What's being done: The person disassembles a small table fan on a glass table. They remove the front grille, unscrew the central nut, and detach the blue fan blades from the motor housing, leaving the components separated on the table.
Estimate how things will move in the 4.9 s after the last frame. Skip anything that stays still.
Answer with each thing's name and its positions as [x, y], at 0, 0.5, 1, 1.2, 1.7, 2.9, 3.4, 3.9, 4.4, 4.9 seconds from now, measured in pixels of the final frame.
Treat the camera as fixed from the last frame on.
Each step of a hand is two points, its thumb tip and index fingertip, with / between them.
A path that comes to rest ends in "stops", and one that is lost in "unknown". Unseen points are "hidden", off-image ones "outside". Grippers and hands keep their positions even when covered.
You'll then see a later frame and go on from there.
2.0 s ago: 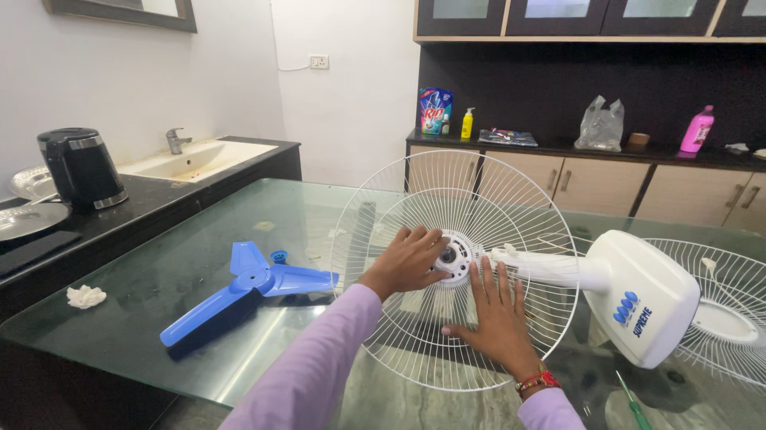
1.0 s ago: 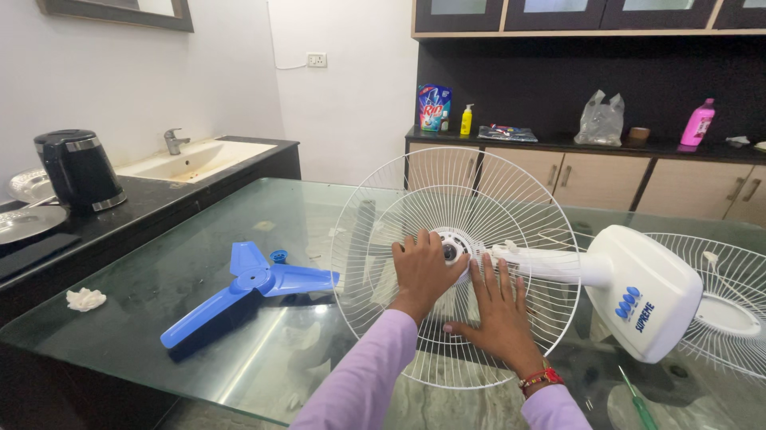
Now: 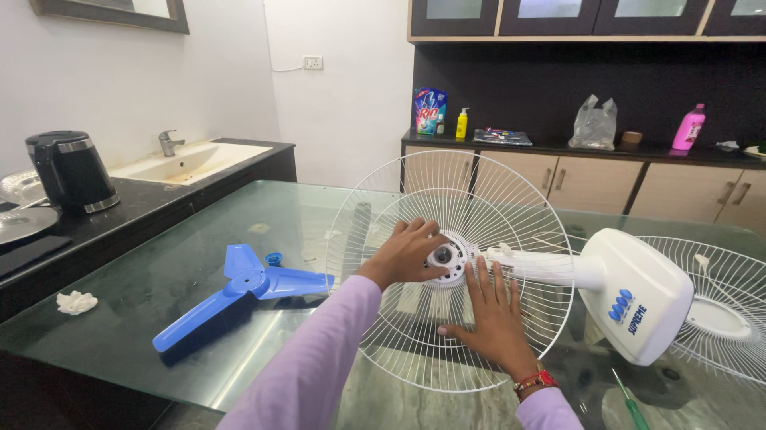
left hand: [445, 275]/[445, 245] [466, 263]/[428, 251] [436, 283]/[428, 242] [440, 279]/[439, 237] [461, 272]/[432, 253] [454, 280]/[439, 247] [449, 286]/[423, 251] [425, 282]/[434, 240] [432, 277]/[458, 252] [459, 271]/[432, 256]

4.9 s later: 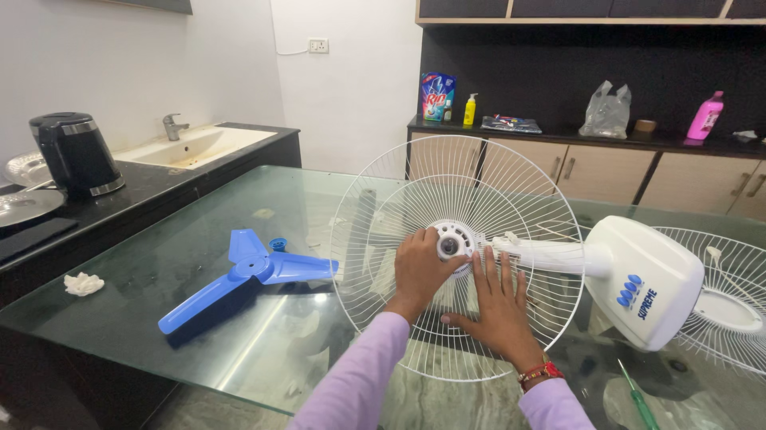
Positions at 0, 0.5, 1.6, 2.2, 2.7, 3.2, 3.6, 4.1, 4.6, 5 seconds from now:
left hand: [465, 258]/[438, 243] [451, 270]/[431, 228] [468, 261]/[432, 241] [437, 275]/[450, 224] [461, 267]/[442, 235] [469, 276]/[435, 226] [440, 272]/[457, 226] [458, 266]/[447, 231] [465, 263]/[437, 238] [462, 257]/[441, 230]

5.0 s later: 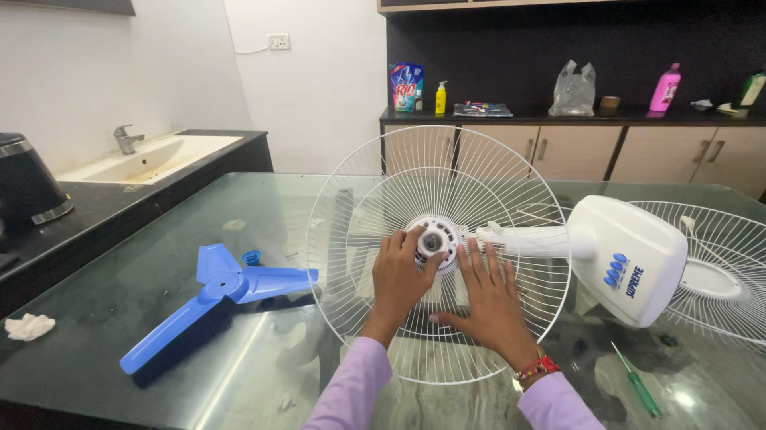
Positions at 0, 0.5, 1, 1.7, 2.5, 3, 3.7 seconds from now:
right hand: [432, 322]/[461, 246] [431, 321]/[459, 244] [428, 317]/[457, 243] [431, 300]/[456, 241] [431, 310]/[458, 243] stops

